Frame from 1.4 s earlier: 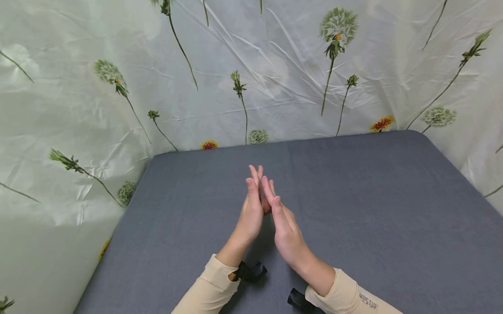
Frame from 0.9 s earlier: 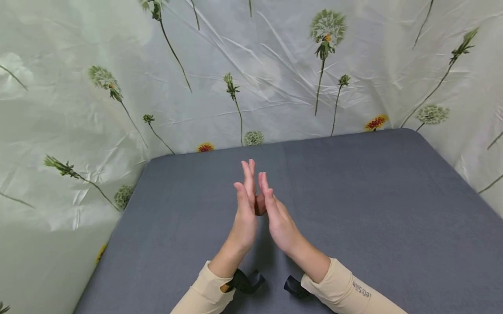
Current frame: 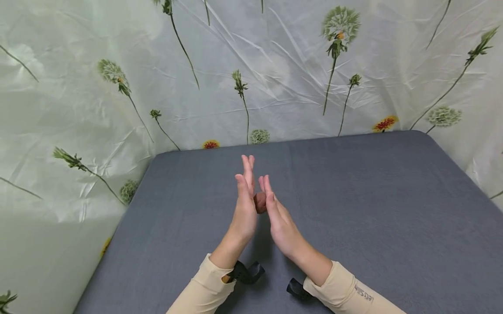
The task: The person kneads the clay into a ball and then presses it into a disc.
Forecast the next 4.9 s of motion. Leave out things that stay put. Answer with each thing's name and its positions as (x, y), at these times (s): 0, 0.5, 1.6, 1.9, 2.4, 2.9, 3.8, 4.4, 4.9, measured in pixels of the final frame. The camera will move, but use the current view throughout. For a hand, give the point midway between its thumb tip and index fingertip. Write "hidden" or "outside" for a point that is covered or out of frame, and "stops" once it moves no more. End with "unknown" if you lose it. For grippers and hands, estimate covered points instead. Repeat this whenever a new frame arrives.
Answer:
brown clay ball: (260, 203) (287, 200) (260, 203) (264, 200) (267, 202) (286, 199) (281, 201) (263, 202) (274, 204)
left hand: (239, 162) (269, 177) (243, 165) (246, 169) (252, 169) (269, 178) (264, 174) (247, 166) (259, 170)
right hand: (266, 183) (289, 163) (265, 184) (267, 181) (269, 183) (282, 170) (278, 175) (265, 185) (273, 179)

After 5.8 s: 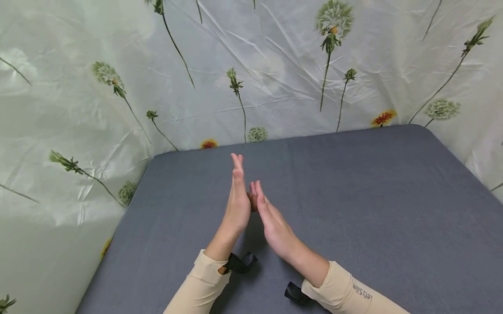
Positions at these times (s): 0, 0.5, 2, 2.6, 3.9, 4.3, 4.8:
brown clay ball: (252, 201) (284, 198) (279, 197) (269, 201) (252, 204) (278, 200) (256, 202)
left hand: (236, 161) (268, 177) (264, 174) (253, 170) (232, 161) (260, 173) (237, 165)
right hand: (258, 186) (279, 167) (278, 167) (269, 175) (258, 188) (277, 169) (259, 185)

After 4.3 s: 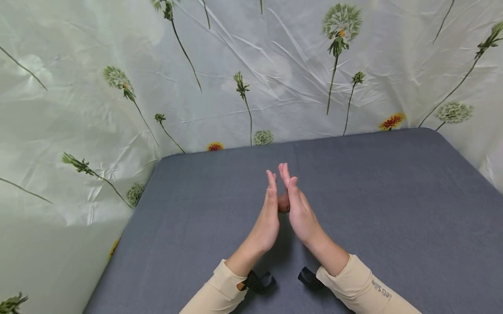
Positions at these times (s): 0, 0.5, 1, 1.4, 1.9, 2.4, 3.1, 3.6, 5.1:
brown clay ball: (284, 203) (262, 205) (259, 206) (283, 203) (258, 206) (266, 197) (262, 198) (284, 207) (275, 209)
left hand: (266, 176) (243, 168) (240, 165) (265, 176) (239, 166) (253, 169) (247, 167) (266, 177) (256, 172)
right hand: (283, 172) (265, 188) (263, 191) (282, 171) (261, 190) (269, 186) (267, 188) (280, 175) (274, 183)

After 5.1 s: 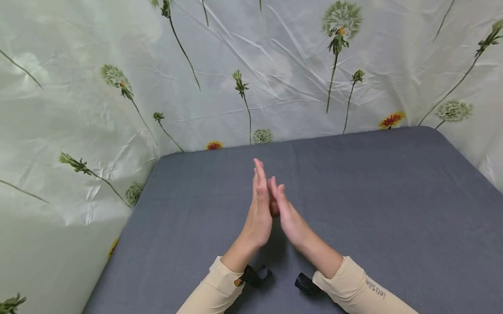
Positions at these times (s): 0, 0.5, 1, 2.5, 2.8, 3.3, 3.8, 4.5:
brown clay ball: (274, 208) (280, 206) (258, 206) (257, 200) (277, 197) (253, 198) (281, 197) (274, 209)
left hand: (256, 171) (261, 174) (236, 165) (237, 163) (260, 174) (237, 163) (266, 173) (258, 184)
right hand: (273, 182) (280, 171) (263, 186) (264, 186) (278, 172) (262, 187) (282, 174) (275, 185)

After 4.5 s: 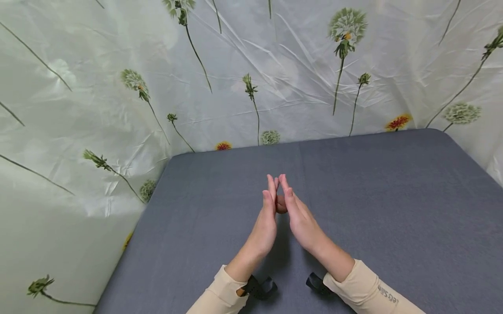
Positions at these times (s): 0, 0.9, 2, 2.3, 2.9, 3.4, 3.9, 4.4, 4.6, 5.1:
brown clay ball: (281, 204) (288, 201) (272, 197) (281, 196) (273, 204) (279, 216) (281, 220) (279, 222) (285, 222) (270, 223)
left hand: (266, 180) (271, 180) (254, 165) (267, 171) (256, 170) (263, 191) (267, 198) (268, 202) (272, 202) (260, 196)
right hand: (283, 182) (289, 177) (277, 187) (283, 179) (281, 199) (283, 208) (285, 214) (282, 218) (286, 215) (275, 224)

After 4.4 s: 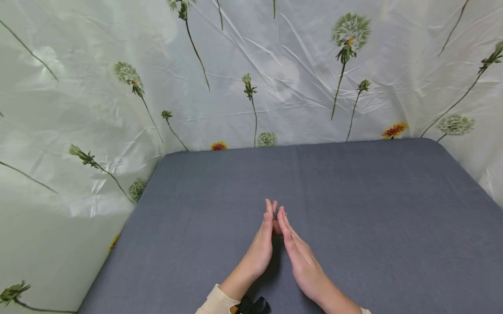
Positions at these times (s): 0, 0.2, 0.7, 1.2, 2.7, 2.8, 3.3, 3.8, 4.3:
brown clay ball: (277, 227) (283, 227) (267, 228) (283, 228) (264, 229) (263, 230) (276, 229) (290, 226) (273, 227)
left hand: (266, 206) (270, 207) (258, 200) (272, 207) (250, 198) (251, 197) (267, 208) (278, 211) (260, 201)
right hand: (280, 223) (284, 220) (273, 229) (284, 218) (269, 231) (268, 233) (278, 226) (293, 210) (277, 225)

